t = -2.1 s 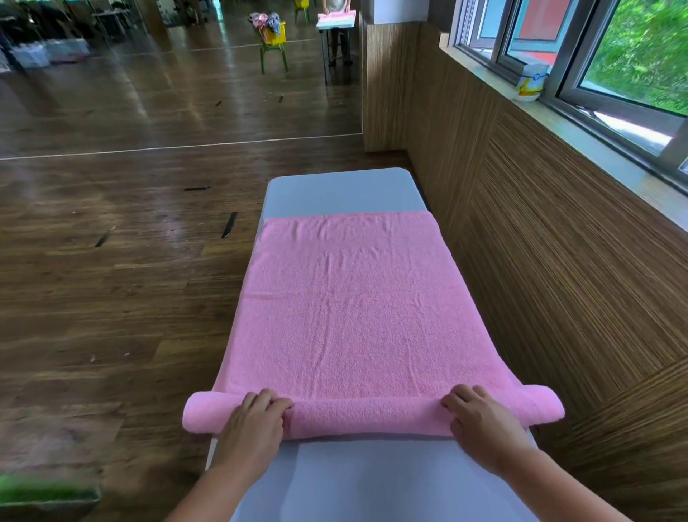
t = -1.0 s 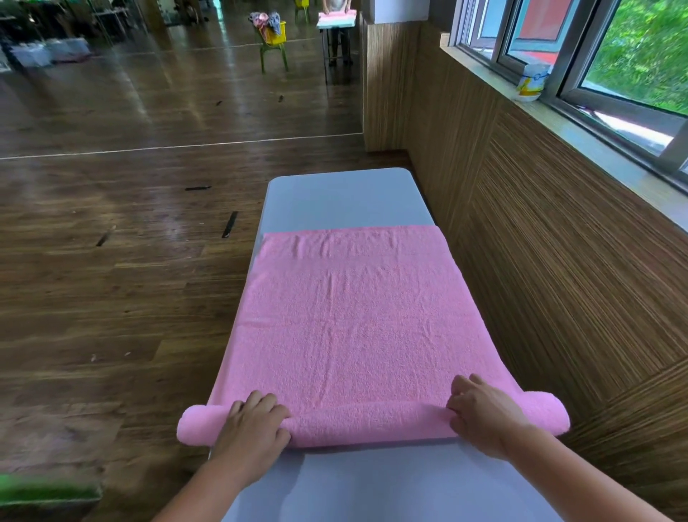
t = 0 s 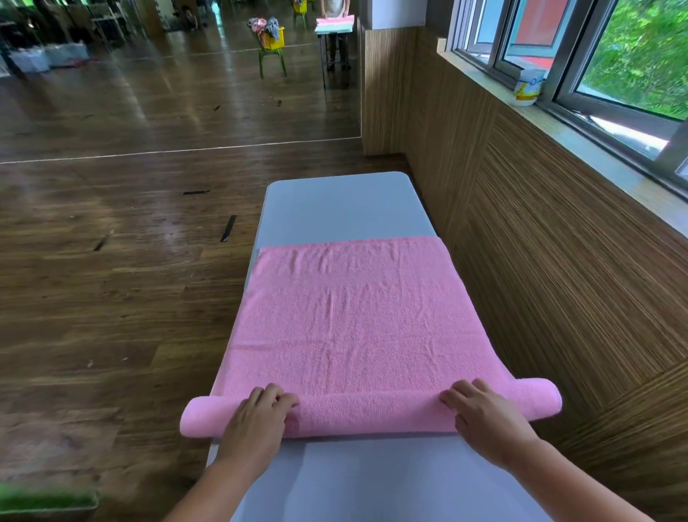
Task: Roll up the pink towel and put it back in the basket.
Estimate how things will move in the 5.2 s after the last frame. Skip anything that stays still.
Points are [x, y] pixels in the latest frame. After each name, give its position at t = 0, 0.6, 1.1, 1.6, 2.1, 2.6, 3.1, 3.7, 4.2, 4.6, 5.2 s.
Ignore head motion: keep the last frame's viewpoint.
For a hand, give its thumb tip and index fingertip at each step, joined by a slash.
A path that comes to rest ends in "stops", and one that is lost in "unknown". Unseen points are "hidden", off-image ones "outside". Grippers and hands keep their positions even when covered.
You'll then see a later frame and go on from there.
pink towel: [360, 344] [363, 350] [364, 351] [364, 353] [366, 363] [367, 354] [369, 364] [372, 380] [374, 378] [374, 393] [374, 403]
left hand: [279, 430]/[294, 409] [283, 425]/[289, 415] [287, 433]/[294, 418] [293, 450]/[295, 416] [289, 424]/[295, 415] [288, 448]/[298, 411] [288, 423]/[306, 405] [299, 429]/[306, 414] [293, 443]/[310, 414] [293, 430]/[297, 415] [292, 439]/[298, 429]
right hand: [459, 424]/[444, 405] [452, 409]/[449, 408] [452, 418]/[451, 413] [458, 446]/[450, 420] [454, 400]/[453, 402] [458, 416]/[450, 400] [458, 411]/[442, 398] [451, 405]/[442, 400] [460, 434]/[452, 417] [466, 428]/[459, 417] [452, 417]/[446, 409]

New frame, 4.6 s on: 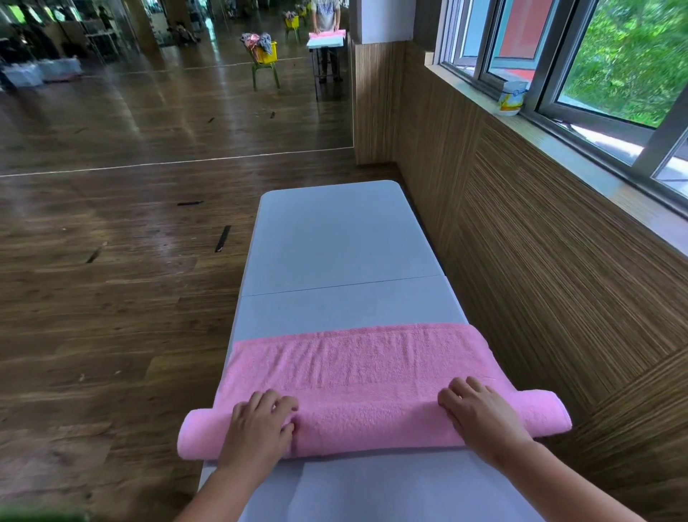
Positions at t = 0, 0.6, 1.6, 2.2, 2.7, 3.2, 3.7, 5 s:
pink towel: [368, 396] [368, 406] [372, 412] [374, 432] [373, 409] [372, 409] [357, 334] [368, 396]
left hand: [288, 435]/[292, 420] [287, 444]/[293, 434] [283, 431]/[290, 421] [292, 440]/[294, 426] [305, 449]/[302, 406] [292, 451]/[307, 399] [324, 370]/[295, 351] [326, 426]/[338, 362]
right hand: [458, 429]/[451, 418] [444, 417]/[438, 410] [466, 427]/[450, 411] [446, 417]/[447, 419] [449, 436]/[437, 397] [434, 424]/[417, 388] [404, 375]/[426, 368] [417, 410]/[393, 350]

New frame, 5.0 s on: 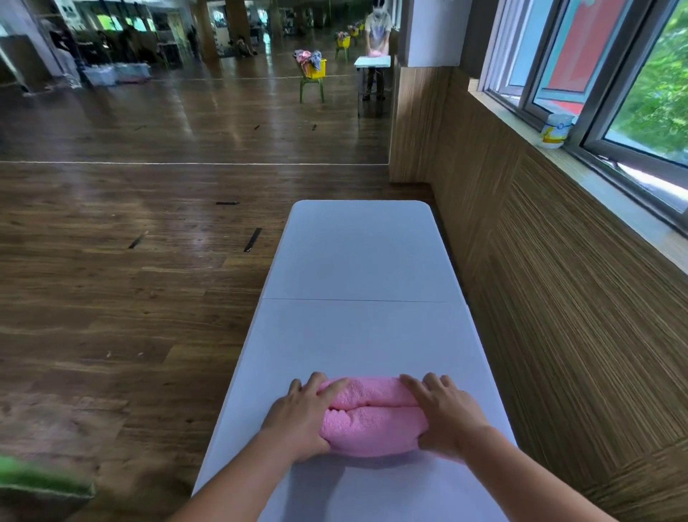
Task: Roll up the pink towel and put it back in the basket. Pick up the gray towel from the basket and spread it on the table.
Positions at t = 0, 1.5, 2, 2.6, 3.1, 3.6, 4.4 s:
pink towel: [372, 415] outside outside outside outside outside outside
left hand: [326, 438]/[346, 376] outside outside outside unknown
right hand: [420, 438]/[402, 373] outside outside outside unknown

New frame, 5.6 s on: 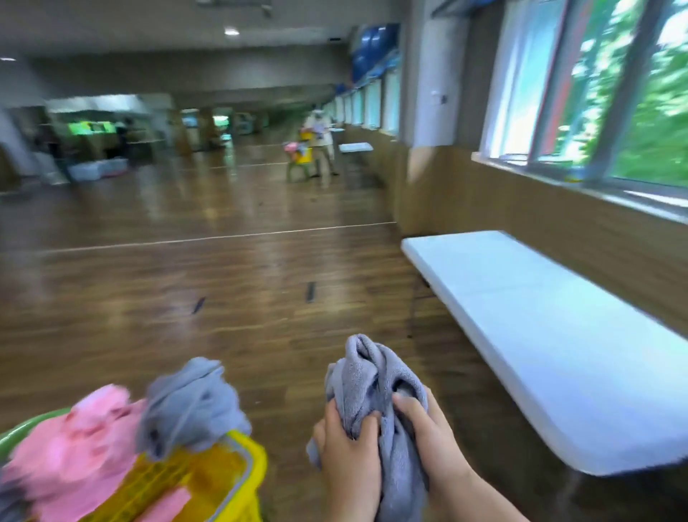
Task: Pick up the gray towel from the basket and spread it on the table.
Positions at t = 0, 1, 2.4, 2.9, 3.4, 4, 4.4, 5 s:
gray towel: [374, 414] [651, 353] hidden [501, 145] [488, 234] [498, 314] [511, 346] [505, 350]
left hand: [374, 412]/[345, 386] [681, 304]/[669, 300] unknown
right hand: [390, 404]/[391, 390] outside unknown

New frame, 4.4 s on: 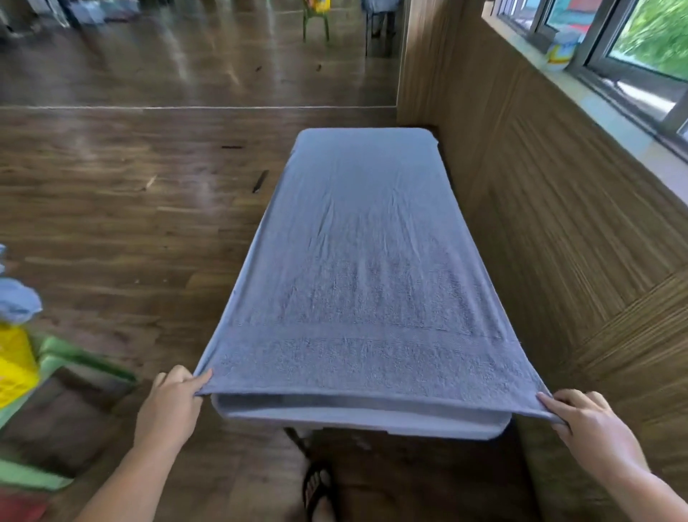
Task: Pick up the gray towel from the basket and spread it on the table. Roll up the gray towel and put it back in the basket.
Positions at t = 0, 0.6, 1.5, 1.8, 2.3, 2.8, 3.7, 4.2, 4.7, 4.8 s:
left hand: [193, 405]/[210, 376] [351, 393]/[354, 358] [323, 305]/[325, 279] [245, 308]/[234, 292] [264, 413]/[257, 387] [221, 414]/[231, 416] [213, 360]/[216, 369] [352, 408]/[365, 392] [218, 395]/[224, 390] [222, 380]/[226, 383]
right hand: [557, 444]/[545, 410] [390, 398]/[386, 355] [373, 309]/[371, 279] [457, 320]/[470, 299] [474, 422]/[473, 391] [510, 437]/[507, 435] [506, 364]/[508, 366] [385, 417]/[378, 402] [504, 411]/[499, 401] [499, 394]/[495, 392]

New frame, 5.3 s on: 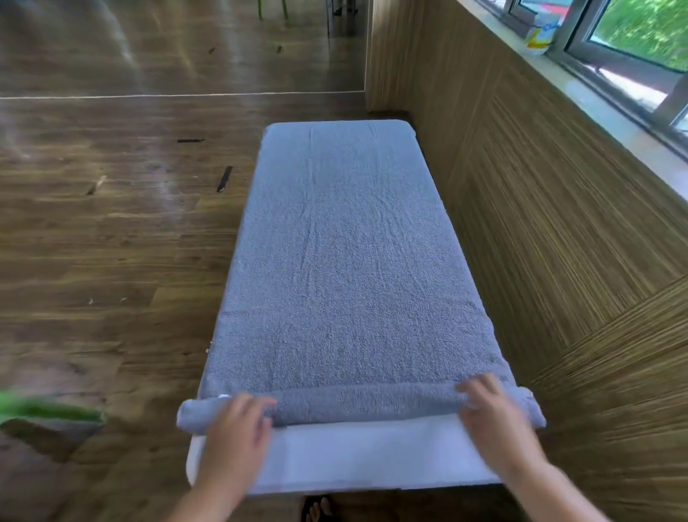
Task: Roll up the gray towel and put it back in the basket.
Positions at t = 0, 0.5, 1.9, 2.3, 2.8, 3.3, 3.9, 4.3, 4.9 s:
left hand: [264, 422]/[273, 407] [251, 420]/[259, 405] [223, 390]/[227, 391] [231, 371]/[239, 355] [222, 381]/[222, 386] [231, 373]/[240, 358] [228, 372]/[240, 353] [228, 371]/[228, 379] [229, 380]/[237, 361]
right hand: [466, 411]/[454, 398] [507, 435]/[490, 403] [486, 380]/[482, 376] [479, 356]/[469, 344] [481, 364]/[480, 371] [482, 379]/[472, 358] [479, 362]/[466, 344] [473, 354]/[480, 363] [489, 371]/[479, 356]

